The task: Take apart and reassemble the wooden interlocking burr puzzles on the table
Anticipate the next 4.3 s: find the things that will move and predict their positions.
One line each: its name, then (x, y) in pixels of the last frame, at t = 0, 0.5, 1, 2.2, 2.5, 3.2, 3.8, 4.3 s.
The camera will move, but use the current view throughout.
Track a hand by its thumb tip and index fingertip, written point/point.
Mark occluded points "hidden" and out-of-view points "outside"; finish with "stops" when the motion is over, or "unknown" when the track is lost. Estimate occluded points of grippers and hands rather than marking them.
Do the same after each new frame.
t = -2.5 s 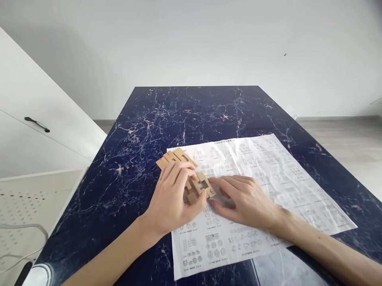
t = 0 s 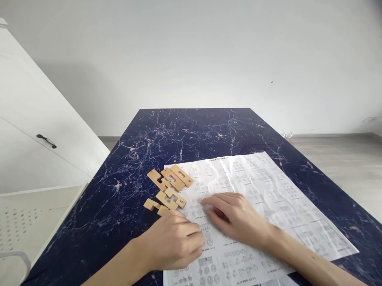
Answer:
left hand: (198, 236)/(189, 251) (196, 234)/(188, 251) (195, 234)/(187, 251) (194, 233)/(185, 251) (160, 178)/(155, 197) (159, 171)/(152, 176) (158, 171)/(152, 180) (154, 167)/(145, 181)

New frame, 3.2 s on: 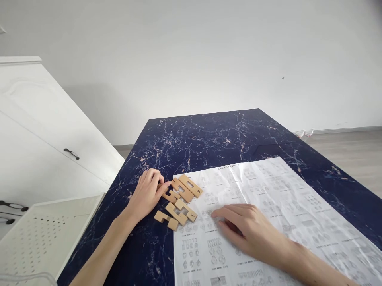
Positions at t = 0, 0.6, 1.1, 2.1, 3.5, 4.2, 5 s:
wooden slotted piece marked 1: (182, 190) (182, 190) (182, 190) (186, 191) (187, 185) (224, 202) (228, 214)
wooden slotted piece marked 2: (190, 185) (190, 185) (190, 185) (192, 185) (190, 177) (228, 181) (231, 193)
wooden notched piece marked 3: (170, 194) (171, 195) (168, 193) (180, 184) (185, 179) (217, 182) (223, 195)
left hand: (169, 182)/(162, 187) (168, 181)/(162, 190) (164, 177)/(156, 192) (187, 170)/(178, 180) (188, 170)/(181, 180) (216, 172)/(214, 203) (222, 181)/(216, 211)
right hand: (222, 220)/(214, 223) (223, 220)/(214, 223) (223, 220)/(214, 222) (223, 220)/(212, 219) (224, 220)/(212, 219) (227, 209)/(221, 215) (235, 190)/(229, 196)

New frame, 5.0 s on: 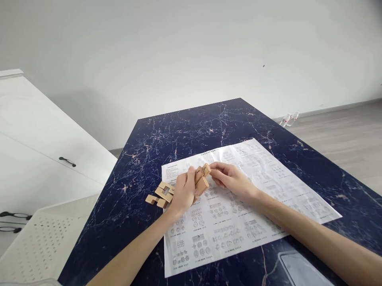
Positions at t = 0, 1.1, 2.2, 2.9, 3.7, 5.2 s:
wooden slotted piece marked 1: (200, 188) (202, 186) (213, 166) (212, 166) (205, 180) (205, 198)
wooden slotted piece marked 2: (204, 172) (202, 170) (205, 186) (199, 180) (206, 176) (208, 177)
left hand: (196, 164)/(193, 188) (191, 165)/(192, 184) (207, 179)/(204, 176) (193, 166)/(197, 181) (183, 168)/(194, 166) (196, 169)/(197, 166)
right hand: (207, 169)/(205, 176) (203, 182)/(217, 189) (219, 158)/(229, 176) (219, 158)/(228, 176) (212, 167)/(222, 183) (213, 182)/(221, 187)

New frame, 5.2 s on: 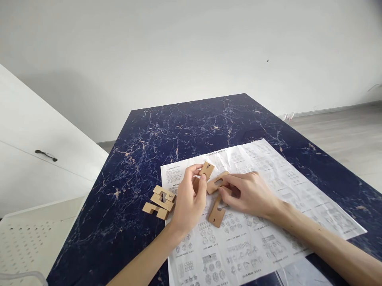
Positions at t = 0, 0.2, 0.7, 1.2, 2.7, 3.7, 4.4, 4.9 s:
wooden slotted piece marked 2: (217, 182) (218, 181) (218, 182) (220, 180) (221, 165) stops
wooden notched piece marked 3: (203, 176) (203, 177) (205, 176) (201, 174) (216, 178) stops
left hand: (206, 175)/(206, 170) (206, 175)/(206, 170) (207, 174)/(203, 166) (203, 174)/(202, 167) (217, 180)/(214, 189) stops
right hand: (224, 188)/(234, 195) (223, 185)/(233, 193) (216, 186)/(213, 174) (216, 180)/(222, 177) (231, 166)/(214, 167) (228, 174)/(213, 158) (226, 177)/(212, 158) (225, 180)/(212, 159)

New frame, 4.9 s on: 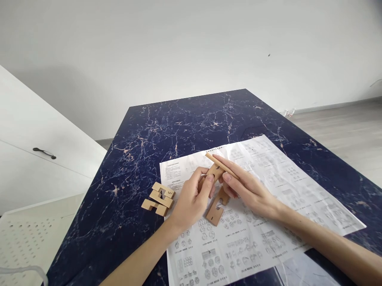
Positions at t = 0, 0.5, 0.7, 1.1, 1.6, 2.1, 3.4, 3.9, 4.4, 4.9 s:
wooden slotted piece marked 2: (220, 164) (221, 166) (220, 166) (221, 167) (221, 167) (220, 167) (225, 157) (224, 158) stops
right hand: (224, 176)/(211, 156) (222, 177)/(211, 155) (223, 177)/(209, 156) (221, 178)/(211, 155) (221, 179)/(209, 158) (221, 179)/(209, 158) (234, 161)/(217, 152) (230, 165)/(216, 152) (230, 167)/(214, 155) (229, 165)/(214, 164)

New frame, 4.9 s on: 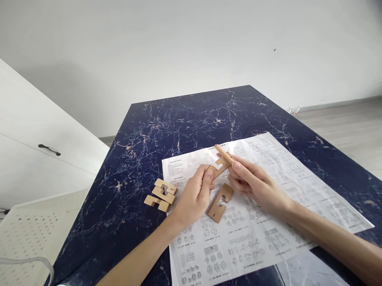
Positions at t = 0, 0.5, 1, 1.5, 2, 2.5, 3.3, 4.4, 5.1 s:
wooden slotted piece marked 2: (225, 156) (224, 157) (222, 159) (222, 160) (222, 161) (223, 161) (216, 167) (217, 172) (217, 170)
left hand: (214, 170)/(217, 182) (214, 170)/(217, 181) (214, 170)/(217, 182) (215, 171)/(215, 185) (214, 172)/(215, 185) (215, 173)/(216, 187) (215, 172)/(216, 185) (219, 176)/(226, 175) (219, 175)/(226, 176)
right hand: (232, 162)/(217, 161) (231, 164)/(218, 168) (229, 168)/(228, 181) (228, 168)/(236, 183) (229, 167)/(228, 180) (230, 168)/(229, 180) (223, 173)/(228, 189) (221, 182)/(223, 192) (222, 179)/(218, 187)

